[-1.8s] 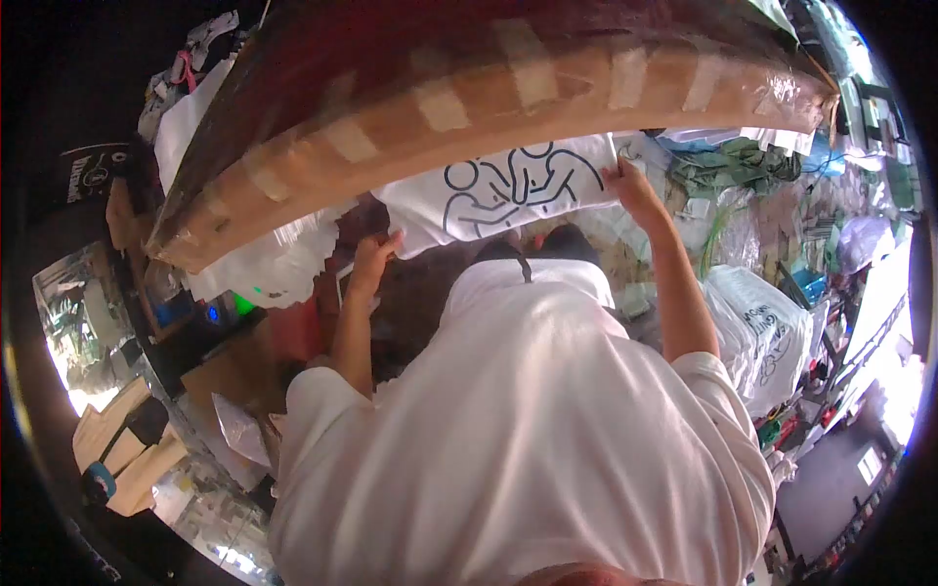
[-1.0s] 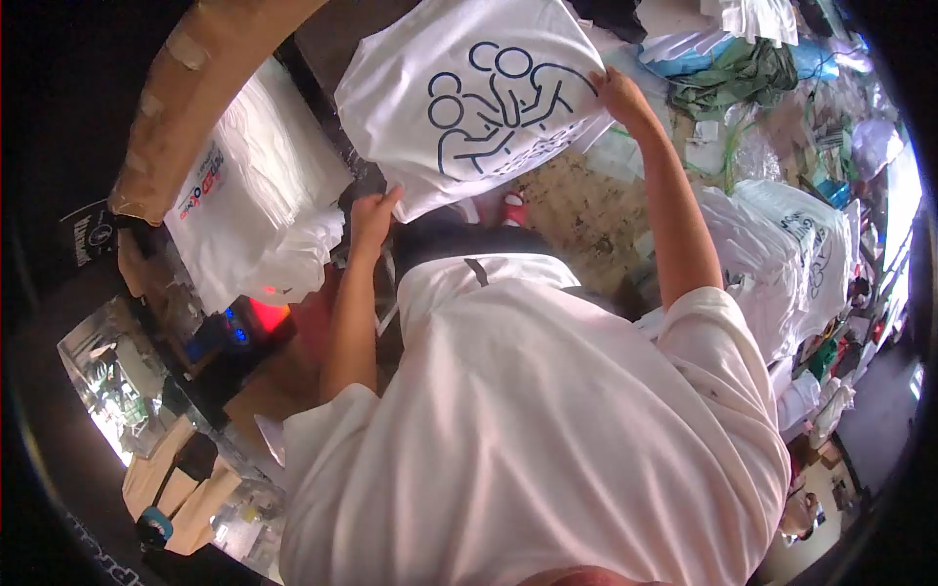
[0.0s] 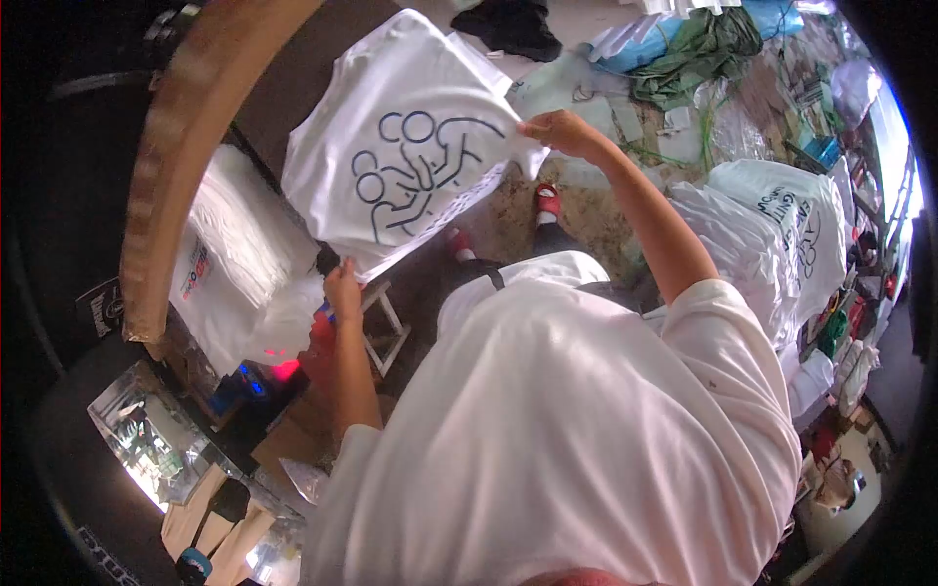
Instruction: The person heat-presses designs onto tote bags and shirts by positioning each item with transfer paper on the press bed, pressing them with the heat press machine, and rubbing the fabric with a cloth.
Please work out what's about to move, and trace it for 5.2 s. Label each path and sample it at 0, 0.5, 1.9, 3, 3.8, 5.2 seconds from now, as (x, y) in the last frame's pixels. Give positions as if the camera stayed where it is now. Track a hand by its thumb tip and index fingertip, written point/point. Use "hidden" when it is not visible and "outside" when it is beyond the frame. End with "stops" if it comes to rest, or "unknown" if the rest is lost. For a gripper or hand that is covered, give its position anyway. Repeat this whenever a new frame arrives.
white printed T-shirt: (403, 146) (402, 147) (375, 169) (363, 273) (174, 328) (347, 194)
left hand: (348, 257)/(357, 269) (345, 260)/(353, 266) (311, 179)/(279, 177) (255, 373)/(243, 367) (121, 411)/(114, 407) (228, 262)/(224, 257)
right hand: (519, 128)/(529, 135) (569, 105)/(563, 118) (396, 99)/(388, 69) (641, 78)/(623, 59) unknown

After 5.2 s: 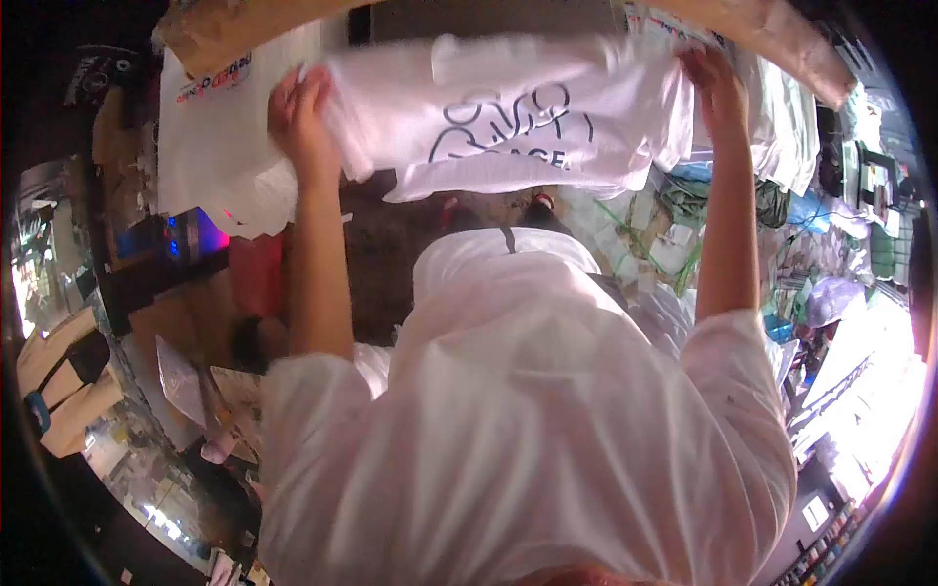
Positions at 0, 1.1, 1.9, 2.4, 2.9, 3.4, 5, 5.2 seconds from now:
white printed T-shirt: (506, 117) (510, 141) (508, 93) (520, 97) (505, 106) (503, 94) (506, 107) (507, 113)
left hand: (309, 80)/(301, 71) (389, 159)/(401, 159) (398, 123)/(387, 117) (512, 1)/outside (386, 106)/(395, 114) (376, 172)/(383, 170) (467, 153)/(433, 115) (496, 96)/(466, 55)
right hand: (707, 52)/(694, 43) (638, 137)/(618, 140) (651, 183)/(653, 180) (649, 182)/(650, 182) (630, 83)/(611, 98) (651, 109)/(641, 112) (628, 35)/(632, 30) (540, 55)/(554, 28)

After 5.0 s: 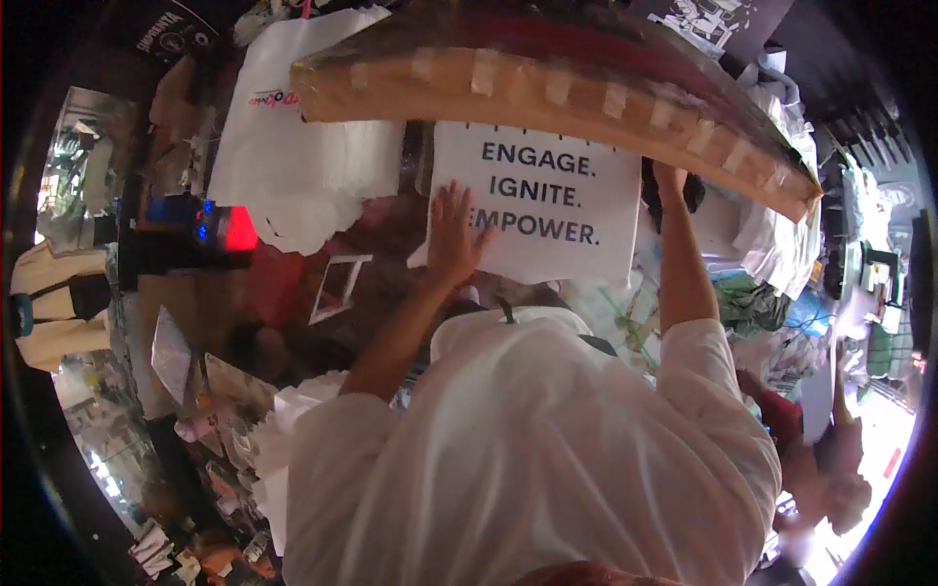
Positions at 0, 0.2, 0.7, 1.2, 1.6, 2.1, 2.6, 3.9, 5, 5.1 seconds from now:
stack of white paper sheets: hidden (785, 241) (785, 241) (785, 241) (785, 241) (804, 214) (813, 197) (774, 179) (766, 144) (763, 135)
left hand: (492, 229)/(471, 191) (527, 185)/(509, 144) (530, 169)/(503, 131) (530, 253)/(518, 207) (520, 243)/(496, 201) (522, 236)/(499, 198) (529, 221)/(504, 186) (531, 216)/(507, 180) stops
right hand: (651, 143)/(656, 137) (570, 155)/(587, 131) (553, 165)/(580, 134) (545, 244)/(564, 202) (666, 234)/(683, 223) (773, 256)/(760, 258) (765, 211)/(764, 212) (672, 206)/(681, 205) (671, 175)/(679, 168) (675, 171)/(688, 165)

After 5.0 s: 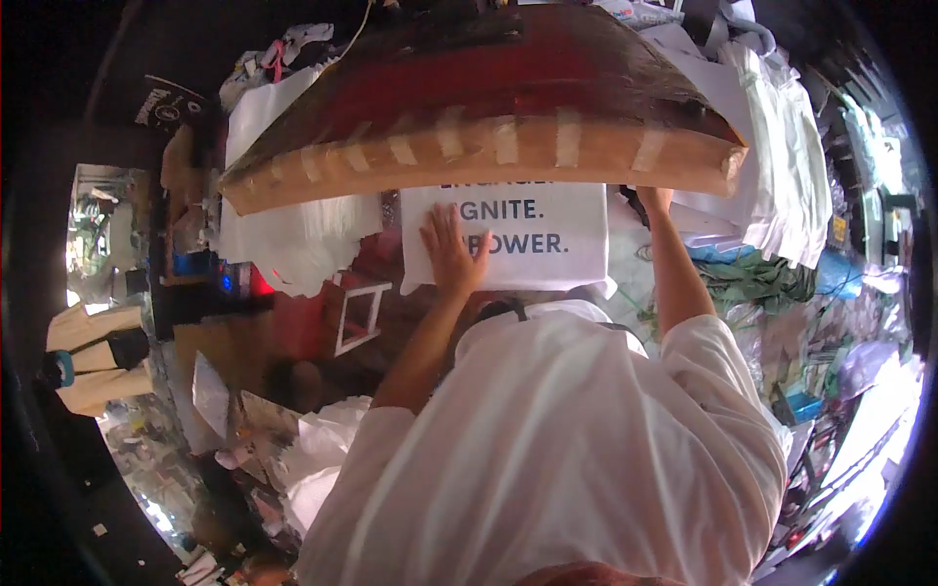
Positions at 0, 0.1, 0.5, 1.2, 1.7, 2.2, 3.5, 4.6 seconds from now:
red heat press upper platen with handle: (484, 103) (484, 103) (484, 103) (484, 103) (484, 103) (484, 103) (420, 113) (492, 149)
stack of white paper sheets: (711, 103) (704, 93) (649, 194) stops
single white paper sheet: hidden hidden hidden (503, 229) (476, 217) (479, 219) (326, 339) hidden
left hand: (489, 235)/(453, 205) (488, 235)/(452, 206) (487, 237)/(451, 207) (464, 232)/(467, 233) (431, 214)/(429, 216) (439, 231)/(420, 212) (496, 260)/(485, 226) (500, 273)/(498, 204)
right hand: (642, 161)/(652, 152) (646, 156)/(661, 147) (690, 148)/(706, 135) (467, 291)/(469, 275) (531, 269)/(541, 236) unknown

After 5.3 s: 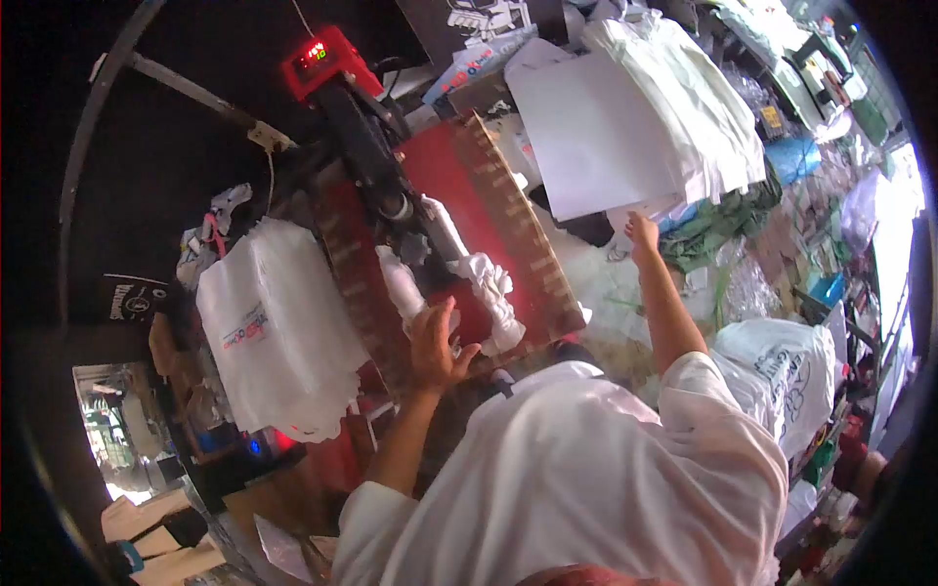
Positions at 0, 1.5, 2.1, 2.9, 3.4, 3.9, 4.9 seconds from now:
black cloth: (583, 227) (534, 291) (479, 375) (483, 339) (459, 329) (450, 329) (465, 335)
left hand: (480, 344)/(450, 300) (472, 343)/(468, 315) (455, 409)/(454, 386) (473, 404)/(426, 358) (463, 378)/(410, 348) (466, 391)/(410, 345) (433, 281)/(415, 252)
right hand: (624, 209)/(625, 212) (544, 325)/(533, 308) (489, 417)/(463, 377) (477, 360)/(463, 329) (437, 374)/(443, 328) (452, 342)/(442, 312) (448, 378)/(436, 346)

